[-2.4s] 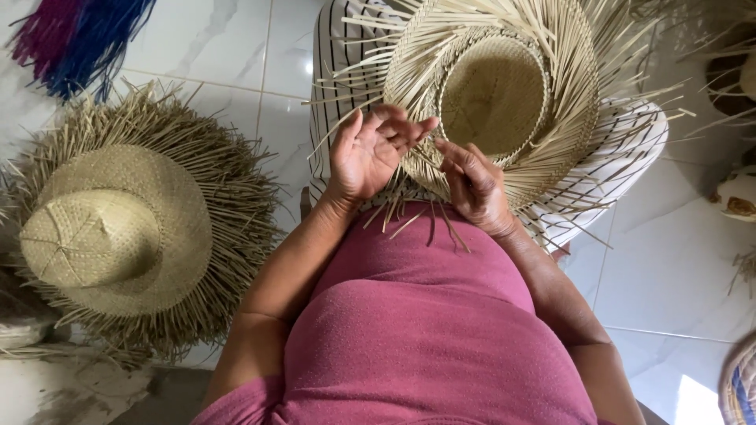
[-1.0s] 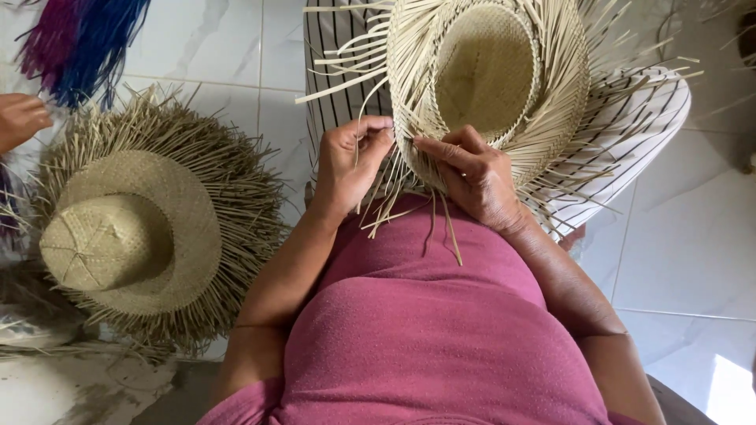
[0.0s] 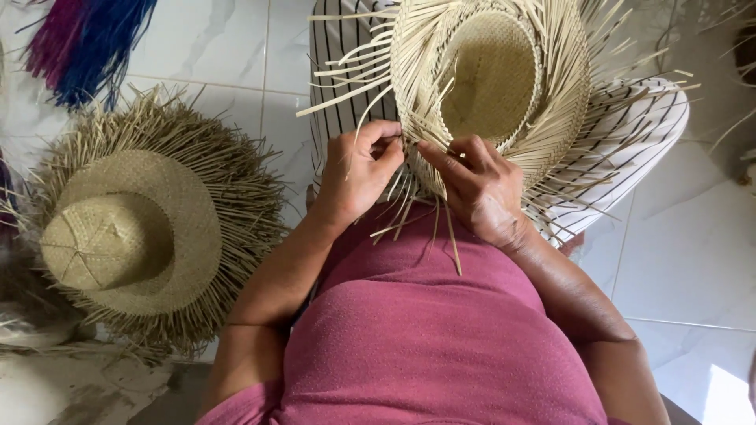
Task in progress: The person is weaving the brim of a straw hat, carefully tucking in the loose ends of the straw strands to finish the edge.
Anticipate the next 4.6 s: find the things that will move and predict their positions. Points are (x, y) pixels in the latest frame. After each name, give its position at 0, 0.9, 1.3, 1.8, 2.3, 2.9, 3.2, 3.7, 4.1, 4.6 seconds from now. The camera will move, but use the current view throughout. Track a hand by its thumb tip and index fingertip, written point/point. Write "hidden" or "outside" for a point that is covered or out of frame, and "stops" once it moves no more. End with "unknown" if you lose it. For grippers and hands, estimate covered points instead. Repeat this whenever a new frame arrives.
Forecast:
left hand: (400, 147)/(407, 133) (408, 142)/(411, 131) (418, 145)/(416, 134) (406, 144)/(404, 141) (400, 215)/(407, 223) (394, 137)/(411, 131) (397, 137)/(408, 134) (390, 132)/(407, 129) (402, 138)/(413, 137) (400, 214)/(408, 218)
right hand: (446, 165)/(425, 147) (446, 157)/(426, 141) (444, 156)/(431, 144) (428, 149)/(420, 141) (430, 147)/(422, 140) (426, 155)/(418, 144) (426, 153)/(418, 141) stops

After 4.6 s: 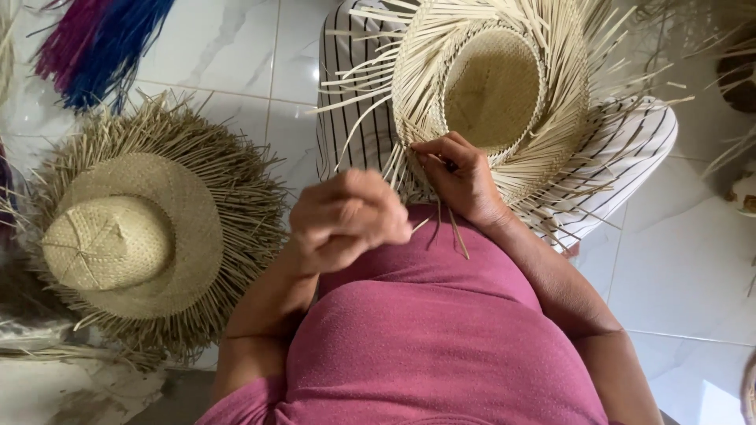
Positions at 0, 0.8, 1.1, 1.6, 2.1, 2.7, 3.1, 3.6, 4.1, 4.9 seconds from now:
left hand: (396, 220)/(404, 224) (396, 164)/(400, 159) (394, 149)/(392, 143) (399, 147)/(398, 146) (394, 145)/(394, 143) (395, 149)/(394, 145) (393, 145)/(392, 142) (398, 146)/(393, 142) (398, 148)/(390, 137) (406, 156)/(411, 183)

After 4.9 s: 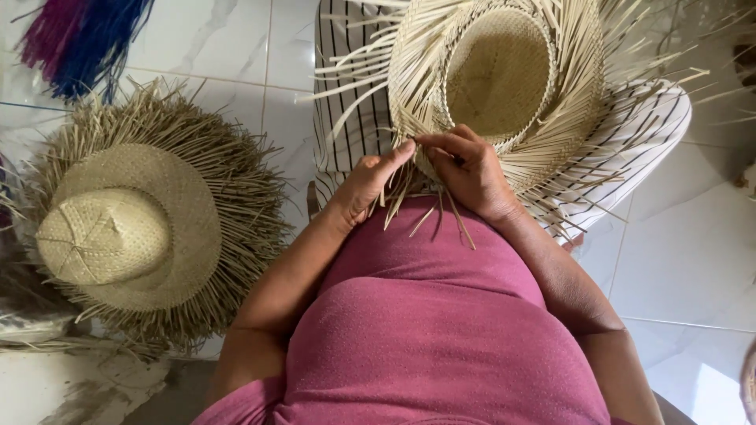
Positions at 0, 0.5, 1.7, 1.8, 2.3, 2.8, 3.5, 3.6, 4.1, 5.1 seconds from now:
left hand: (411, 148)/(416, 176) (407, 133)/(407, 135) (415, 134)/(412, 131) (412, 134)/(410, 132) (410, 133)/(409, 127) (413, 134)/(410, 129) (406, 147)/(409, 133) (408, 148)/(411, 134) (402, 141)/(405, 120) (409, 141)/(414, 139)
right hand: (432, 154)/(419, 139) (446, 164)/(420, 140) (504, 163)/(489, 167) (520, 161)/(505, 174) (450, 163)/(433, 147) (446, 163)/(428, 149) (442, 159)/(426, 149) (440, 159)/(425, 150) stops

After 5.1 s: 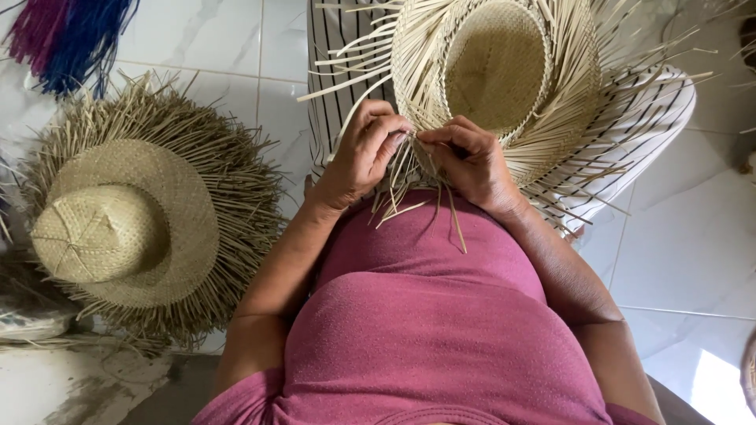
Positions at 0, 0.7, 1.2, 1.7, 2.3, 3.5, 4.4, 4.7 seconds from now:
left hand: (401, 133)/(406, 130) (386, 203)/(389, 190) (399, 145)/(408, 138) (394, 142)/(394, 138) (399, 133)/(400, 131) stops

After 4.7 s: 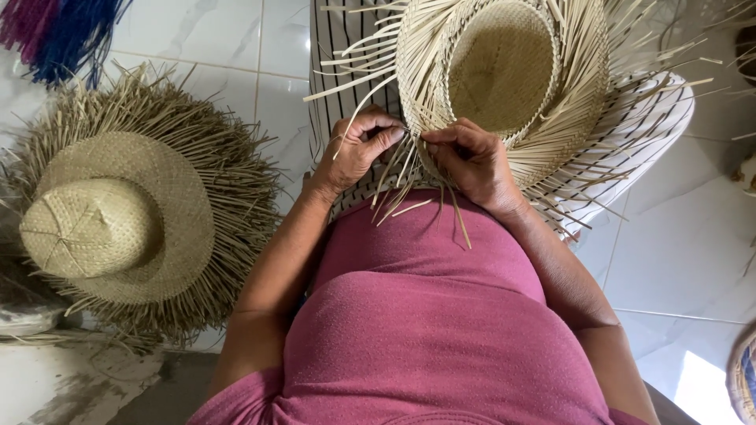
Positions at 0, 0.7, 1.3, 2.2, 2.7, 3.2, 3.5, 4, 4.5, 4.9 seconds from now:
left hand: (402, 130)/(403, 128) (403, 134)/(400, 125) (403, 131)/(403, 126) (403, 131)/(402, 126) (401, 129)/(403, 125) (400, 129)/(402, 124) (400, 133)/(401, 128) (401, 132)/(404, 128) (396, 129)/(397, 121) (394, 126)/(392, 115)

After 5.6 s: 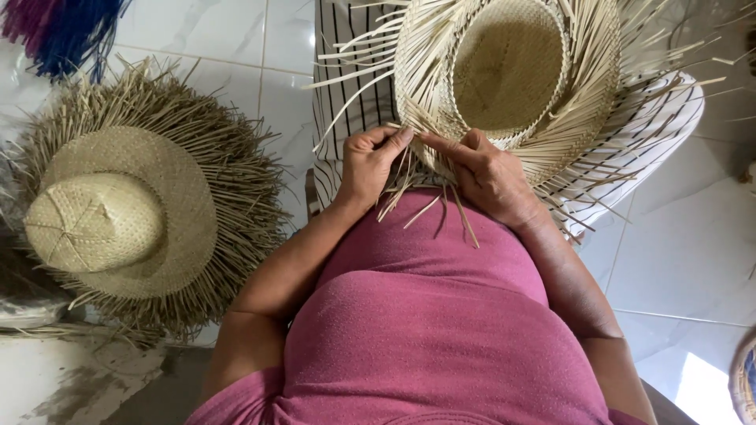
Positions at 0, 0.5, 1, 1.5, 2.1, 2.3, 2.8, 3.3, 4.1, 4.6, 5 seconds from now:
unfinished pale straw hat: (508, 64) (513, 69) (508, 67) (534, 87) (573, 114) (551, 115) (582, 115) (578, 113) (571, 114) (577, 112) (570, 114)
left hand: (419, 131)/(419, 136) (415, 133)/(416, 142) (403, 122)/(402, 138) (428, 100)/(429, 111) (492, 133)/(489, 145) (458, 129)/(458, 139) (462, 165)/(479, 133) (462, 148)/(470, 134) (476, 148)/(476, 140) (465, 158)/(480, 146) (459, 157)/(473, 144)
right hand: (459, 165)/(427, 138) (489, 188)/(461, 160) (490, 176)/(465, 152) (549, 149)/(537, 133) (539, 163)/(542, 144) (543, 160)/(539, 138) (491, 188)/(485, 168) (490, 190)/(481, 168) (487, 184)/(481, 164) stops

